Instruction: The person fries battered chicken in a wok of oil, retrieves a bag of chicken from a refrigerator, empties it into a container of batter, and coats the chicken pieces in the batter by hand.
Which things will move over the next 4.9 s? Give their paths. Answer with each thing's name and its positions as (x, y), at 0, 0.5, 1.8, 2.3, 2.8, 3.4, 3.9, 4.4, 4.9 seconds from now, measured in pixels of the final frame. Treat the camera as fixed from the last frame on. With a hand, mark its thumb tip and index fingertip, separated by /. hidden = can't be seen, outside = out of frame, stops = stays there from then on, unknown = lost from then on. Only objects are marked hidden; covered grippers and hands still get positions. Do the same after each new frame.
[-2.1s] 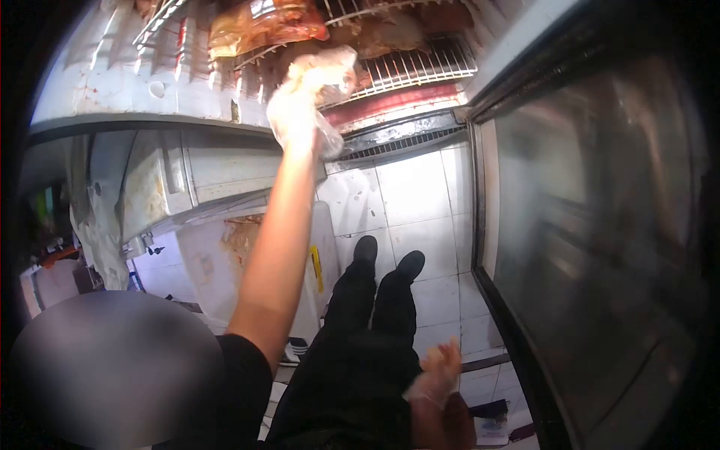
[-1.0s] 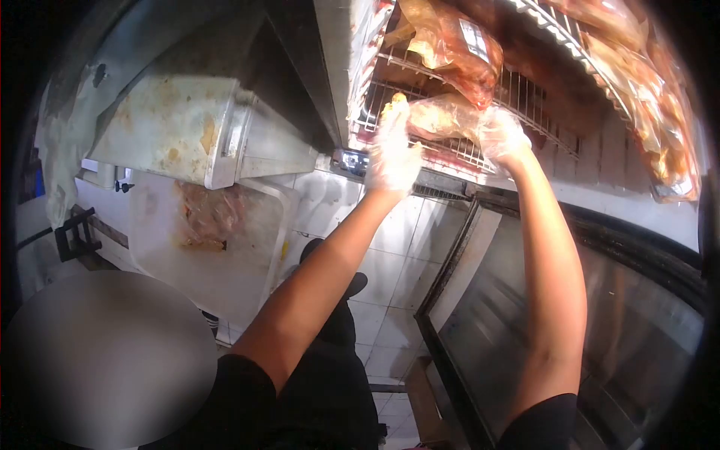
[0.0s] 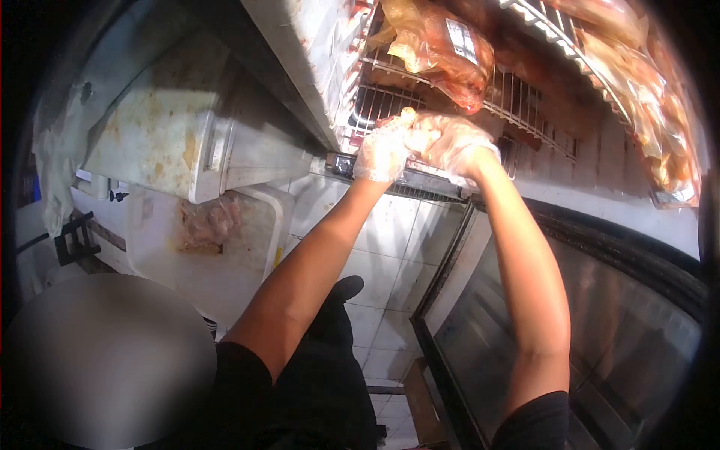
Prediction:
clear plastic chicken bag: (428, 137) (434, 142) (446, 147) (475, 230) (328, 438) hidden hidden hidden outside
glass refrigerator door: (574, 332) (574, 332) (574, 332) (574, 332) (574, 332) (620, 343) outside outside outside
raw chicken pieces: hidden hidden hidden hidden (320, 432) hidden hidden hidden outside
left hand: (412, 136)/(409, 119) (404, 136)/(403, 115) (410, 135)/(414, 134) (401, 182)/(431, 169) (267, 424)/(336, 417) unknown
right hand: (416, 137)/(424, 134) (441, 162)/(438, 139) (495, 157)/(485, 144) (523, 254)/(512, 240) outside outside outside outside outside

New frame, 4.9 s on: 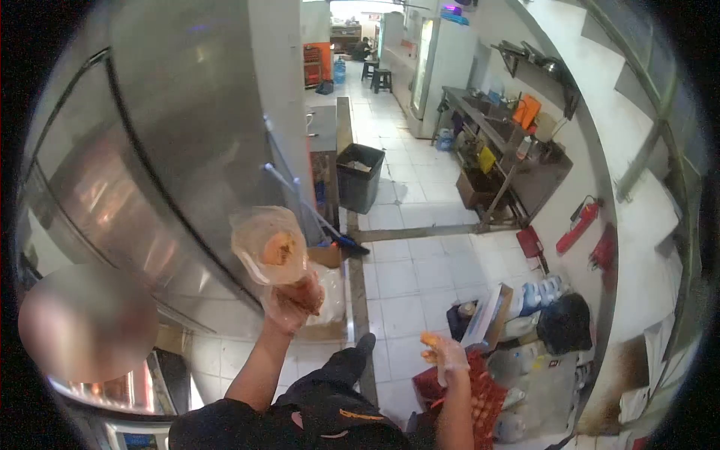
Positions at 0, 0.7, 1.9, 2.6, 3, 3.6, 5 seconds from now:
clear plastic chicken bag: (276, 256) (408, 127) (368, 75) (332, 64) (304, 68) (264, 72) (200, 100)
raw chicken pieces: (283, 256) (399, 160) (352, 103) (320, 92) (293, 94) (258, 101) (199, 131)
left hand: (271, 270)/(301, 263) (401, 127)/(417, 131) (369, 76)/(371, 77) (337, 64)/(333, 66) (310, 69)/(307, 69) (272, 73)/(267, 74) (200, 100)/(195, 98)
right hand: (433, 339)/(429, 337) (476, 211)/(473, 214) (432, 113)/(431, 115) (370, 82)/(369, 84) (354, 80)/(353, 80) (278, 79)/(278, 81) (206, 107)/(206, 111)

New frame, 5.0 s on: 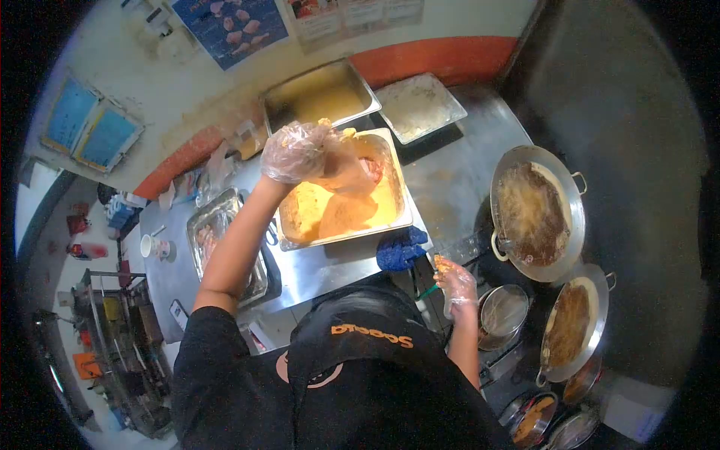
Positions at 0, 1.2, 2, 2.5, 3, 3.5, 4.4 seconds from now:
clear plastic chicken bag: (338, 163) (174, 219) (159, 304) hidden hidden hidden hidden
raw chicken pieces: (362, 171) (354, 187) stops
left hand: (324, 151)/(330, 126) (163, 257)/(173, 241) (151, 329)/(156, 325) (146, 318)/(143, 304) (300, 428)/(298, 426) (392, 425)/(397, 423) (441, 269)/(438, 272)
right hand: (445, 269)/(441, 261) (357, 269)/(359, 256) (276, 342)/(291, 335) (212, 342)/(224, 322) (292, 422)/(335, 403) (454, 418)/(464, 405) (460, 373)/(461, 363)

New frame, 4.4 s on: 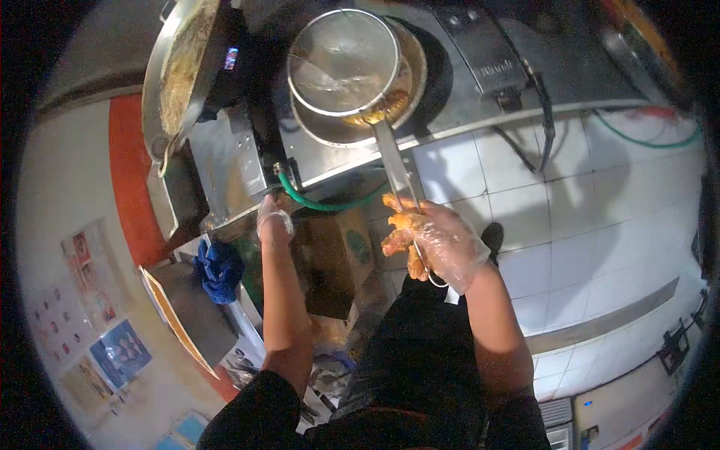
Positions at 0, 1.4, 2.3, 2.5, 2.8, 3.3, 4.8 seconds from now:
long-handled mesh strainer: (344, 64) (132, 28) (161, 79) (168, 60) (175, 39) (179, 33) (343, 66)
fried battered chicken pieces: (170, 86) (170, 86) (136, 118) (139, 101) (144, 85) (137, 82) (65, 189)
left hand: (266, 195)/(276, 196) (267, 226)/(269, 237) (266, 300)/(273, 300) (261, 296)/(268, 294) (252, 301)/(260, 297) (265, 294)/(270, 291) (203, 366)/(203, 346)
right hand: (406, 218)/(395, 199) (49, 222)/(61, 177) (111, 150)/(115, 159) (118, 120)/(121, 125) (136, 96)/(139, 98) (170, 74)/(176, 60) (457, 194)/(457, 182)

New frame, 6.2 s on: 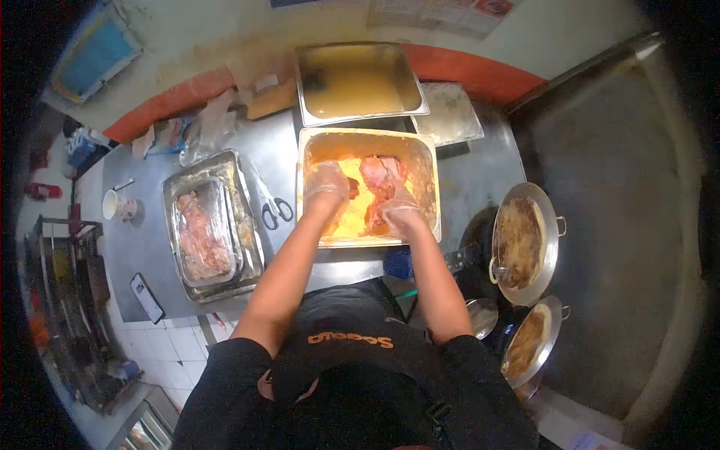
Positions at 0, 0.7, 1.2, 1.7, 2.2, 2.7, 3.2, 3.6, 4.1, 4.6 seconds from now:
raw chicken pieces: (379, 189) (381, 187) (377, 189) (356, 194) (369, 214) (364, 197) (370, 202) (362, 210) (361, 199) (363, 182)
left hand: (349, 180)/(345, 184) (371, 189)/(360, 181) (358, 185)/(352, 186) (343, 169)/(340, 171) (348, 195)/(344, 198) (344, 178)/(341, 177) (352, 193)/(350, 188) (350, 181)/(353, 185) (343, 200)/(340, 201) (344, 159)/(350, 161)
right hand: (378, 212)/(382, 190) (381, 175)/(383, 170) (381, 186)/(374, 184) (364, 164)/(365, 167) (375, 196)/(372, 198) (382, 160)/(380, 164) (389, 187)/(389, 186) (365, 186)/(368, 184) (363, 201)/(362, 207) (382, 162)/(378, 169)

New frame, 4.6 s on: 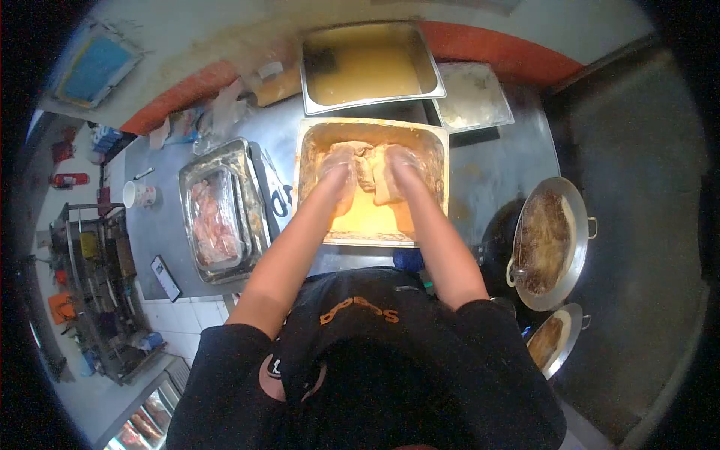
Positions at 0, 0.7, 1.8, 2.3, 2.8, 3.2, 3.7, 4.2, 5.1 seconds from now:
raw chicken pieces: (370, 171) (361, 184) (367, 191) (359, 172) (364, 175) (360, 178) (373, 186) (377, 185) (372, 179)
left hand: (349, 147)/(357, 149) (347, 181)/(347, 180) (358, 178)/(354, 181) (341, 172)/(343, 163) (355, 174)/(359, 179) (354, 156)/(356, 155) (342, 183)/(337, 176) (363, 189)/(365, 189) (354, 150)/(345, 146)
right hand: (391, 150)/(388, 157) (366, 194)/(378, 168) (384, 181)/(381, 184) (394, 160)/(392, 161) (373, 175)/(371, 176) (366, 170)/(364, 158) (404, 190)/(405, 164) (385, 187)/(391, 172) (395, 175)/(405, 170)

